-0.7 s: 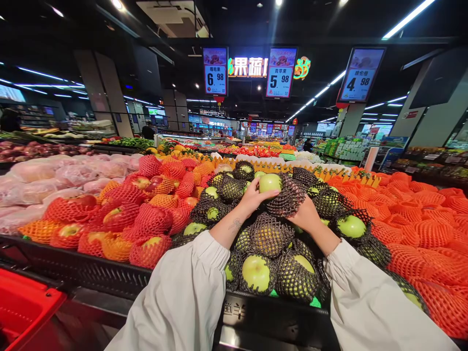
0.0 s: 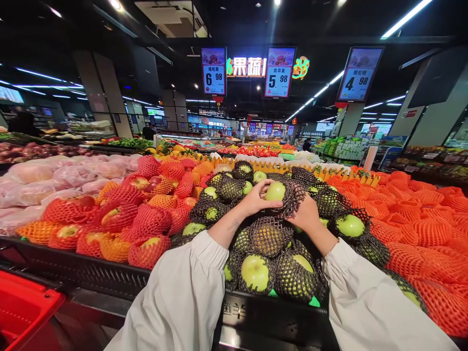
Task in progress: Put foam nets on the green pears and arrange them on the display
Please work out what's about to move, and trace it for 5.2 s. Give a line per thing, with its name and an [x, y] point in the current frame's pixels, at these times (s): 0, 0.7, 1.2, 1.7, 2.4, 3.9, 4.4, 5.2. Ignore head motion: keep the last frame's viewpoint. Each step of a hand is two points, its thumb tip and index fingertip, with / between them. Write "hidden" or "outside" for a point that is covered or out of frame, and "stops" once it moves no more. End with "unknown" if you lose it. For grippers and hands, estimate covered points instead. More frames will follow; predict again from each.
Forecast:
green pear: [275, 193] [271, 192] [276, 191] [282, 190] [282, 192] [277, 196] [279, 199] [301, 189]
black foam net: [292, 197] [279, 196] [285, 194] [287, 192] [284, 193] [278, 199] [279, 202] [298, 192]
left hand: [283, 207]/[276, 185] [274, 190]/[273, 183] [281, 197]/[275, 183] [279, 194]/[269, 194] [279, 194]/[270, 182] [278, 214]/[281, 178] [283, 221]/[282, 171] [263, 203]/[270, 198]
right hand: [278, 207]/[282, 193] [279, 205]/[282, 191] [278, 210]/[285, 188] [278, 203]/[293, 188] [275, 206]/[291, 186] [272, 214]/[280, 179] [272, 213]/[278, 181] [286, 193]/[309, 179]

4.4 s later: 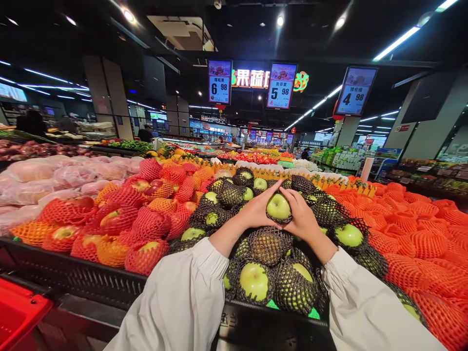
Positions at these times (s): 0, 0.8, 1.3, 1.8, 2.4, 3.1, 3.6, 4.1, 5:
green pear: [279, 207] [300, 197] [297, 200] [299, 206] [296, 226] [303, 235] stops
black foam net: [279, 210] [297, 200] [295, 204] [298, 209] [294, 228] [303, 237] stops
green pear: hidden hidden hidden hidden hidden [275, 197] [275, 197] [271, 197] [269, 183]
left hand: [283, 229]/[283, 180] [263, 209]/[270, 205] [262, 220]/[267, 220] [267, 203]/[272, 198] [275, 205]/[273, 208] [252, 183]/[253, 178] [253, 184]/[255, 178] [254, 185]/[257, 179] [255, 188]/[258, 181]
right hand: [273, 220]/[279, 189] [286, 201]/[309, 188] [285, 205]/[305, 191] [288, 210]/[306, 200] [294, 246]/[292, 220] [298, 189]/[309, 190] [295, 191]/[299, 189] [275, 202]/[276, 199] [270, 189]/[281, 183]

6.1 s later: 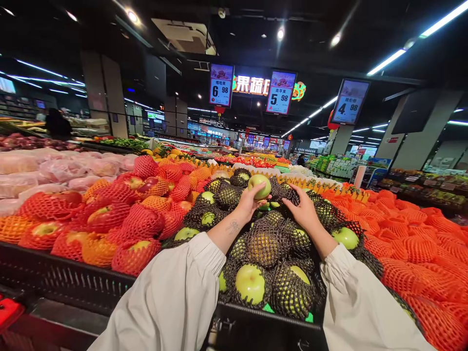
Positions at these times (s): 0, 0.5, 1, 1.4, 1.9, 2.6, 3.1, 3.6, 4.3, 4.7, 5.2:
green pear: [259, 186] [256, 185] [255, 186] [260, 191] [263, 192] [254, 186] [257, 189] [259, 191] [268, 197] [273, 201] [273, 200]
black foam net: [282, 191] [276, 188] [278, 192] [285, 191] [284, 193] [274, 193] [278, 197] [280, 196] [279, 199] [281, 202] [277, 200]
left hand: [268, 183]/[265, 185] [254, 177]/[260, 182] [259, 178]/[261, 182] [258, 178]/[268, 188] [259, 181]/[264, 183] [247, 176]/[254, 177] [248, 179]/[257, 178] [252, 178]/[261, 180] [270, 187]/[271, 187] [281, 205]/[277, 193] [275, 191]/[277, 195]
right hand: [284, 199]/[286, 185] [286, 190]/[290, 189] [286, 194]/[289, 197] [292, 192]/[292, 183] [285, 195]/[282, 188] [288, 189]/[291, 191] [285, 196]/[286, 195] [280, 206]/[273, 201] [277, 206]/[266, 200] [272, 209]/[266, 200] [274, 208]/[276, 194]

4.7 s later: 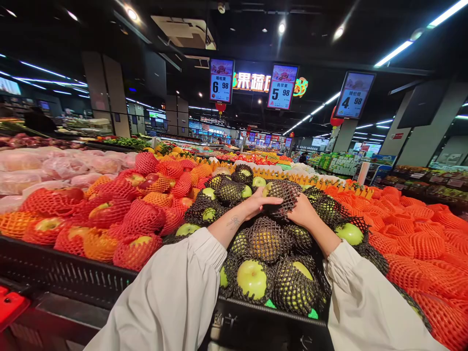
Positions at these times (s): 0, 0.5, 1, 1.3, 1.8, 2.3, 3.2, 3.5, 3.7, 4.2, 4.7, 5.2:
green pear: [274, 196] [275, 195] [270, 183] [266, 183] [275, 192] [263, 188] [268, 199] [267, 200] [267, 200] [269, 206] stops
black foam net: [282, 198] [278, 195] [271, 183] [273, 184] [281, 193] [266, 187] [270, 201] [268, 202] [268, 202] [270, 208] stops
black foam net: hidden hidden hidden hidden hidden hidden [288, 190] [290, 188] [290, 188] [279, 191] [275, 189] [277, 187]
left hand: [283, 200]/[279, 188] [276, 186]/[278, 190] [272, 181]/[265, 180] [280, 193]/[255, 169] [285, 212]/[278, 181] [265, 201]/[261, 179] [265, 213]/[270, 188] [265, 208]/[268, 191] [265, 212]/[267, 190] [271, 193]/[273, 190] [264, 186]/[264, 184] [278, 194]/[274, 190]
right hand: [274, 205]/[267, 196] [275, 204]/[277, 190] [288, 191]/[291, 181] [277, 203]/[281, 175] [283, 203]/[281, 188] [289, 192]/[297, 175] [284, 196]/[285, 184] [292, 196]/[288, 183] [295, 194]/[290, 183] [280, 195]/[281, 185] [281, 194]/[283, 194] [282, 196]/[279, 196]

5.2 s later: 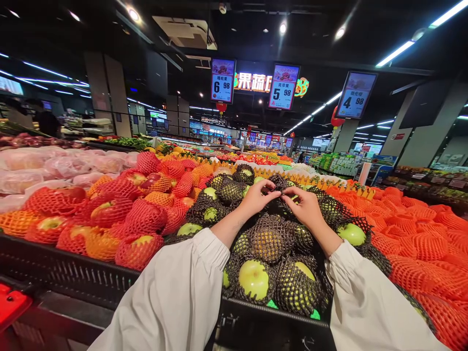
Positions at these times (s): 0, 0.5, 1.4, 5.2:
left hand: [280, 194]/[276, 190] [266, 190]/[264, 186] [283, 219]/[291, 208] [263, 202]/[264, 198]
right hand: [284, 196]/[281, 196] [305, 193]/[300, 192] [293, 190]/[298, 203] unknown

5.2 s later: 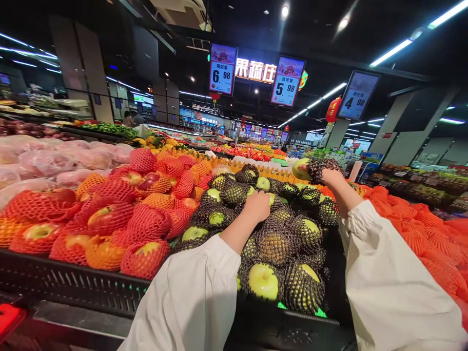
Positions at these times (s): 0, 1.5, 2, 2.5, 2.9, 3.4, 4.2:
green pear: hidden [281, 189] [263, 183] [247, 178] [256, 178] [272, 189] [273, 190]
black foam net: hidden [295, 198] [279, 193] [271, 188] [275, 188] stops
left hand: [267, 205]/[268, 200] [290, 207]/[284, 177] [271, 185]/[267, 181] [257, 177]/[243, 174] [267, 177]/[255, 173] [276, 185]/[271, 184] [275, 184]/[270, 183]

